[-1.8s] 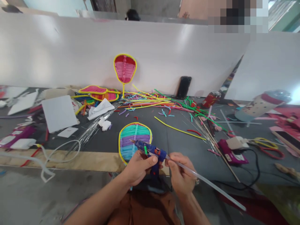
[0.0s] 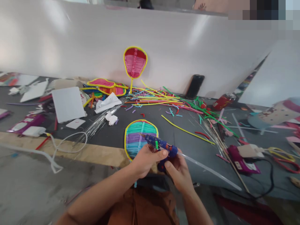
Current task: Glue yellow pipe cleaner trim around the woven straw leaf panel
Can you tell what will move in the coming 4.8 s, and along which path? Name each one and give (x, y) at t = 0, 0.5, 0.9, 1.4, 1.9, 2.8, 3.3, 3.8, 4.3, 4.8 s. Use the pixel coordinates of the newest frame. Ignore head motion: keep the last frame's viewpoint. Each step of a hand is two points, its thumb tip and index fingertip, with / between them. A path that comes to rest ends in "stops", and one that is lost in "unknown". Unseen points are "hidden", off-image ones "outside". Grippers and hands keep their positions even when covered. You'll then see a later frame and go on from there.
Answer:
blue hot glue gun: (162, 147) (180, 144) (176, 146) (175, 149) (175, 152) (194, 128) (178, 118) (193, 112) (177, 125) (174, 127)
long translucent glue stick: (208, 169) (213, 159) (220, 168) (220, 180) (221, 193) (240, 139) (208, 118) (225, 121) (207, 116) (201, 119)
teal and purple woven leaf panel: (141, 140) (141, 140) (141, 140) (141, 140) (141, 140) (141, 140) (143, 140) (152, 142) (147, 146) (146, 146)
left hand: (169, 152)/(170, 149) (171, 152)/(170, 140) (166, 150)/(167, 139) (161, 151)/(164, 142) (159, 150)/(161, 134) (141, 123)/(141, 118) (146, 123)/(145, 124) (153, 125)/(152, 126) (148, 128)/(146, 135) (148, 128)/(146, 135)
right hand: (167, 160)/(169, 148) (176, 151)/(172, 148) (171, 151)/(167, 151) unknown

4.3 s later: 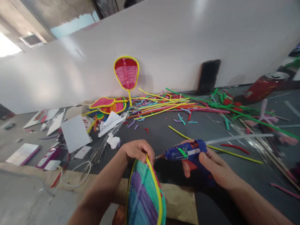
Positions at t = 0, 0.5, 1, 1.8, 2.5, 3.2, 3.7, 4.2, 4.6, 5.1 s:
blue hot glue gun: (188, 153) (184, 154) (182, 155) (183, 155) (182, 155) (185, 154) (200, 140) (197, 140) (195, 143) (192, 148)
long translucent glue stick: (239, 137) (227, 140) (224, 141) (226, 141) (228, 142) (232, 143) (240, 144) (244, 146) (249, 149) (253, 153)
teal and purple woven leaf panel: (145, 194) (146, 192) (146, 192) (146, 192) (145, 192) (147, 192) (150, 180) stops
crumpled white tissue: (113, 141) (113, 141) (113, 141) (113, 141) (113, 141) (113, 141) (113, 141) (113, 138) (144, 137) (159, 144)
left hand: (147, 162)/(150, 165) (147, 160)/(150, 163) (147, 160)/(149, 163) (148, 161)/(150, 163) (146, 161)/(150, 164) (147, 160)/(150, 163) (154, 142)/(154, 140) (114, 139)/(115, 138) (140, 139)/(139, 134) (160, 145)/(154, 139)
right hand: (197, 152)/(181, 145) (191, 154)/(178, 148) (188, 155)/(176, 148) (189, 155)/(178, 149) (188, 156)/(178, 151) (191, 155)/(180, 150) (203, 141)/(200, 160) (203, 142)/(200, 158) (199, 147)/(192, 154) (195, 153)/(187, 143)

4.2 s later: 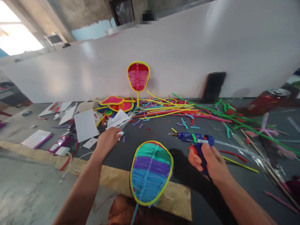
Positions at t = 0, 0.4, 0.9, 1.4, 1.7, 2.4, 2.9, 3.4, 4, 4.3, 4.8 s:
blue hot glue gun: (197, 140) (194, 143) (191, 146) (193, 143) (191, 145) (194, 143) (195, 143) (194, 139) (189, 148) (185, 153) (183, 154)
long translucent glue stick: (237, 148) (241, 150) (244, 154) (237, 147) (237, 148) (239, 150) (229, 145) (246, 145) (235, 144) (227, 145) (221, 144)
teal and purple woven leaf panel: (151, 172) (151, 172) (151, 172) (151, 172) (151, 172) (151, 172) (151, 172) (151, 172) (149, 178) (149, 181) (149, 182)
crumpled white tissue: (120, 133) (149, 133) (162, 140) (158, 138) (161, 140) (162, 141) (146, 129) (124, 135) stops
left hand: (120, 133)/(121, 133) (146, 133)/(144, 130) (163, 141)/(158, 136) (156, 138)/(151, 133) (159, 142)/(154, 137) (158, 141)/(154, 136) (144, 134)/(143, 131) (153, 141)/(154, 137) (151, 157)/(155, 157) (150, 157)/(152, 159) (150, 158)/(152, 160)
right hand: (201, 142)/(197, 156) (198, 146)/(191, 152) (194, 150)/(188, 143) (198, 146)/(192, 154) (196, 148)/(185, 147) (199, 146)/(195, 164) (201, 144)/(193, 151) (194, 139)/(192, 138) (192, 149)/(185, 145) (189, 155)/(182, 149) (185, 156)/(181, 150)

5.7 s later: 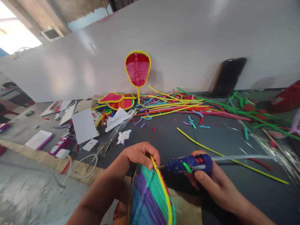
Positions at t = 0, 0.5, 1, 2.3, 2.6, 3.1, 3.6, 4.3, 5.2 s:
blue hot glue gun: (193, 165) (192, 164) (192, 165) (193, 166) (192, 166) (197, 167) (193, 165) (191, 162) (161, 176)
long translucent glue stick: (248, 157) (249, 159) (249, 159) (251, 161) (251, 162) (257, 162) (253, 160) (249, 205) (155, 199)
teal and purple woven leaf panel: (151, 197) (151, 197) (152, 197) (152, 198) (151, 198) (150, 197) (150, 198) (146, 206) outside
yellow pipe cleaner: (228, 158) (228, 158) (228, 158) (228, 158) (228, 158) (228, 158) (228, 158) (228, 158) (201, 188)
left hand: (152, 170)/(154, 169) (151, 170)/(154, 169) (152, 170)/(154, 169) (152, 172)/(155, 170) (152, 173)/(154, 171) (149, 171)/(152, 168) (152, 172)/(154, 169) (146, 174)/(150, 170) outside/(124, 210)
right hand: (197, 167)/(191, 158) (197, 168)/(191, 158) (196, 168)/(191, 159) (197, 170)/(190, 160) (196, 169)/(190, 159) (203, 172)/(196, 159) (200, 169)/(194, 157) (189, 165)/(185, 150) unknown

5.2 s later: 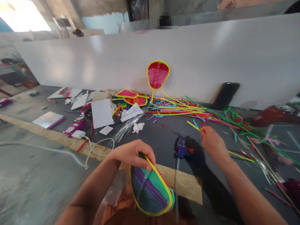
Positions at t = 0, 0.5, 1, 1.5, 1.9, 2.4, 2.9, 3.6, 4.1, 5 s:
teal and purple woven leaf panel: (151, 186) (148, 184) (147, 183) (147, 183) (147, 182) (146, 182) (147, 181) (147, 180) (147, 180) (148, 177)
yellow pipe cleaner: (205, 163) (190, 176) (186, 176) (187, 176) (187, 180) (186, 181) (185, 180) (186, 178) (186, 177) (177, 172)
left hand: (153, 173)/(154, 169) (151, 176)/(152, 173) (150, 176)/(153, 171) (152, 174)/(152, 177) (152, 175)/(153, 171) (152, 172)/(152, 175) (151, 171)/(151, 168) (153, 168)/(153, 169) (151, 168)/(153, 170) (147, 164)/(147, 151)

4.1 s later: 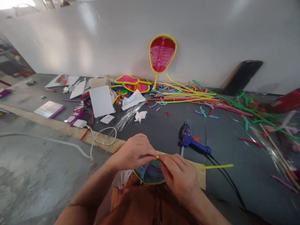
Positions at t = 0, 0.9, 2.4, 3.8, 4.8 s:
blue hot glue gun: (187, 137) (187, 137) (191, 135) (199, 148) (198, 149)
long translucent glue stick: (182, 152) (182, 152) (182, 152) (258, 142) (259, 144)
teal and purple woven leaf panel: (151, 169) (152, 166) (159, 163) stops
yellow pipe cleaner: (192, 167) (183, 162) (191, 155) (206, 164) (208, 165)
left hand: (155, 157)/(156, 159) (150, 154)/(150, 140) (159, 149)/(160, 150) (160, 150)/(160, 148) (160, 150)/(160, 147)
right hand: (162, 161)/(158, 158) (169, 159)/(165, 158) (197, 142)/(192, 127) (200, 155)/(185, 142) (199, 157)/(186, 147)

